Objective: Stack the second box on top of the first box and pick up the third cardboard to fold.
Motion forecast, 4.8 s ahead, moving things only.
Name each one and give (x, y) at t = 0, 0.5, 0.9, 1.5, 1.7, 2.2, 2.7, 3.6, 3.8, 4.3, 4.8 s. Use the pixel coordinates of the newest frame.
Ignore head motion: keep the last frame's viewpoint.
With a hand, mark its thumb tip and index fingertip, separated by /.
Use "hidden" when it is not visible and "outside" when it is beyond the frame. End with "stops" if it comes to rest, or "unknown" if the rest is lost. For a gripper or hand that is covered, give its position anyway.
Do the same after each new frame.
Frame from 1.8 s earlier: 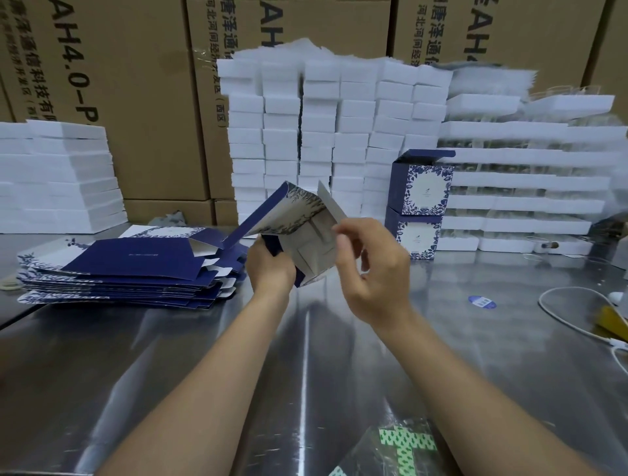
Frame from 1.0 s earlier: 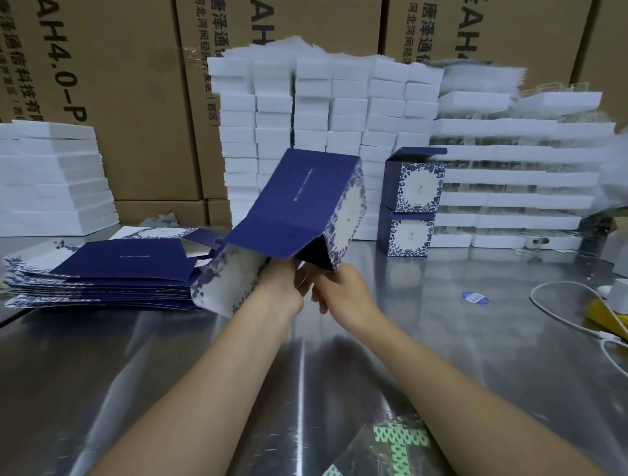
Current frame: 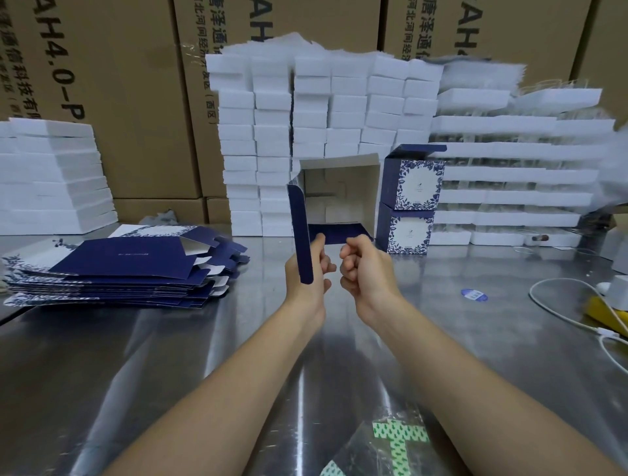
navy floral cardboard box: (337, 201) (322, 207) (324, 202) (329, 199) (334, 202) (308, 213) (311, 235) (349, 226) (372, 206) (358, 196) (353, 197)
left hand: (324, 238)/(324, 259) (308, 237)/(316, 261) (297, 236)/(302, 260) (321, 234)/(316, 258) (328, 238)/(327, 262) (286, 245)/(297, 259) (281, 248)/(282, 262) (317, 219)/(304, 209) (329, 222)/(303, 221) (329, 240)/(331, 254) (335, 244)/(333, 259)
right hand: (345, 244)/(343, 256) (346, 244)/(338, 258) (347, 247)/(340, 259) (330, 243)/(332, 261) (330, 245)/(336, 263) (327, 246)/(340, 244) (340, 228)/(340, 220) (361, 250)/(356, 265) (369, 239)/(359, 250) (343, 241)/(340, 257) (345, 245)/(344, 258)

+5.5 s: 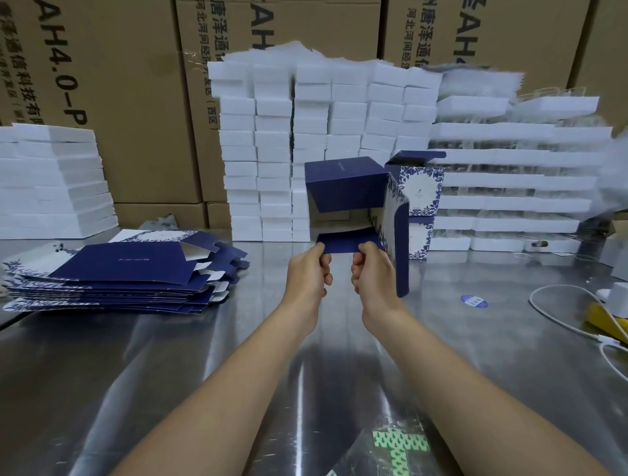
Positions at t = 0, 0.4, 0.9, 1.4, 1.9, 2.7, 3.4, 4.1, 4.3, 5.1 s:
navy floral cardboard box: (351, 204) (353, 201) (358, 196) (325, 207) (324, 234) (329, 274) stops
left hand: (322, 249)/(329, 265) (320, 245)/(324, 263) (333, 242)/(330, 261) (308, 236)/(302, 253) (282, 221)/(297, 232) (305, 242)/(307, 236) (306, 240)/(316, 235) (331, 249)/(331, 247) (331, 251)/(330, 247) (322, 250)/(322, 245)
right hand: (360, 251)/(357, 260) (369, 242)/(366, 259) (358, 240)/(360, 259) (319, 269)/(324, 267) (338, 249)/(343, 237) (357, 245)/(351, 245) (346, 251)/(344, 246) (339, 250)/(337, 251) (340, 251)/(339, 251) (349, 253)/(346, 249)

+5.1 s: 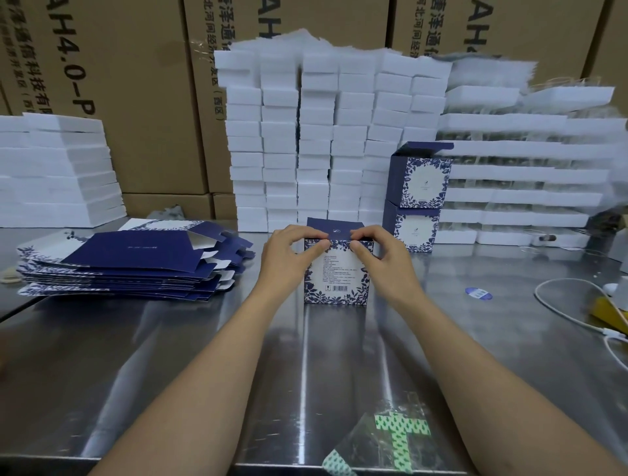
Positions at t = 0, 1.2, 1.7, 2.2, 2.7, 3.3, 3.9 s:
navy floral cardboard box: (336, 262) (337, 229) (337, 260) (337, 261) (334, 261) (313, 253) (332, 288)
left hand: (327, 240)/(327, 235) (309, 246)/(308, 208) (313, 242)/(321, 233) (320, 238)/(329, 239) (328, 247)/(323, 238) (294, 208)/(296, 191) (338, 213)/(369, 191)
right hand: (354, 243)/(352, 239) (369, 249)/(375, 213) (358, 248)/(357, 235) (352, 247)/(352, 256) (348, 246)/(352, 243) (331, 265)/(322, 217) (343, 283)/(357, 228)

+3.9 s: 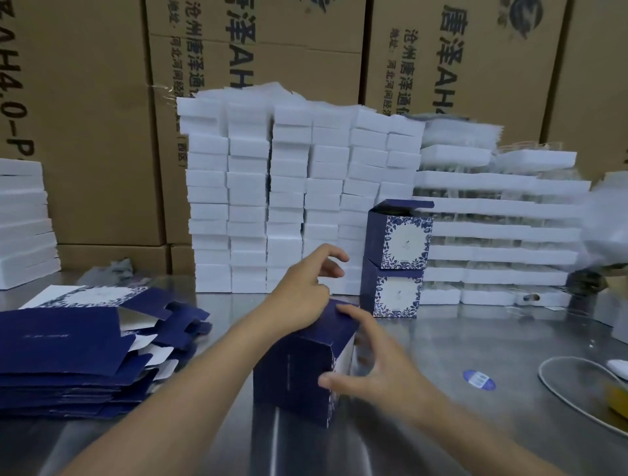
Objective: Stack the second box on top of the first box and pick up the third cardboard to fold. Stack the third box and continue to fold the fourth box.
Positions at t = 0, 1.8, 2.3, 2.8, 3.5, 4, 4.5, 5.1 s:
navy floral cardboard box: (306, 361) (403, 185) stops
navy floral cardboard box blank: (69, 332) (69, 332) hidden hidden (274, 319) (287, 292) (295, 301) (319, 314)

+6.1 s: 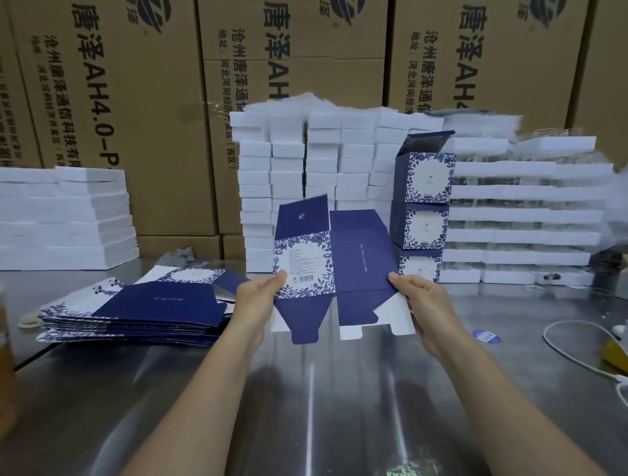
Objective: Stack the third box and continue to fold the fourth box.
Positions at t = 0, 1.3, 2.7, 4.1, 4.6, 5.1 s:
navy floral cardboard box blank: (336, 267) (332, 276) (341, 299) (346, 280) stops
left hand: (285, 272)/(292, 280) (273, 259)/(285, 277) (281, 261)/(300, 280) (307, 267)/(311, 273) (295, 271)/(314, 262) (329, 287)/(309, 256)
right hand: (388, 275)/(385, 286) (388, 273)/(373, 291) (398, 275)/(383, 289) (384, 271)/(382, 290) (389, 273)/(385, 259) (366, 292)/(375, 264)

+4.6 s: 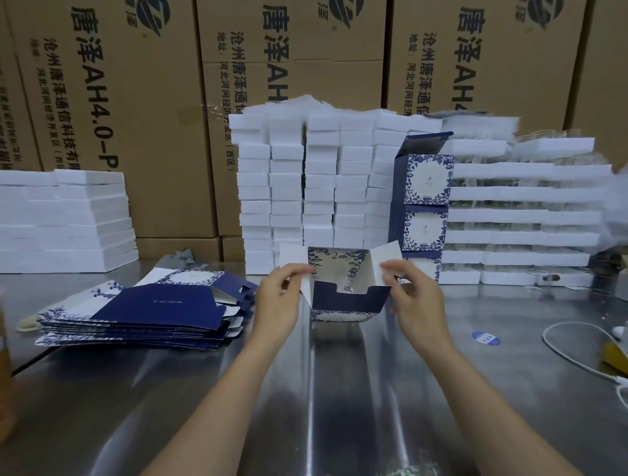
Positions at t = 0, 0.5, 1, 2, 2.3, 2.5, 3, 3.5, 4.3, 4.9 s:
navy floral cardboard box blank: (343, 283) (345, 282) (333, 264) (351, 250) (355, 246) (354, 246) (354, 253) (351, 255) (322, 256) (343, 270)
left hand: (294, 274)/(313, 264) (328, 290)/(308, 259) (314, 277)/(296, 248) (341, 294)/(343, 310) (333, 295)/(339, 309) (343, 296)/(344, 315) (330, 297)/(329, 311) (323, 298)/(325, 311) (306, 289)/(310, 311) (327, 287)/(326, 312)
right hand: (388, 276)/(384, 262) (365, 294)/(374, 266) (349, 289)/(350, 326) (364, 284)/(356, 305) (351, 297)/(350, 310) (348, 299)/(350, 315) (360, 302)/(359, 313) (369, 300)/(372, 309) (378, 269)/(370, 311) (375, 290)/(375, 303)

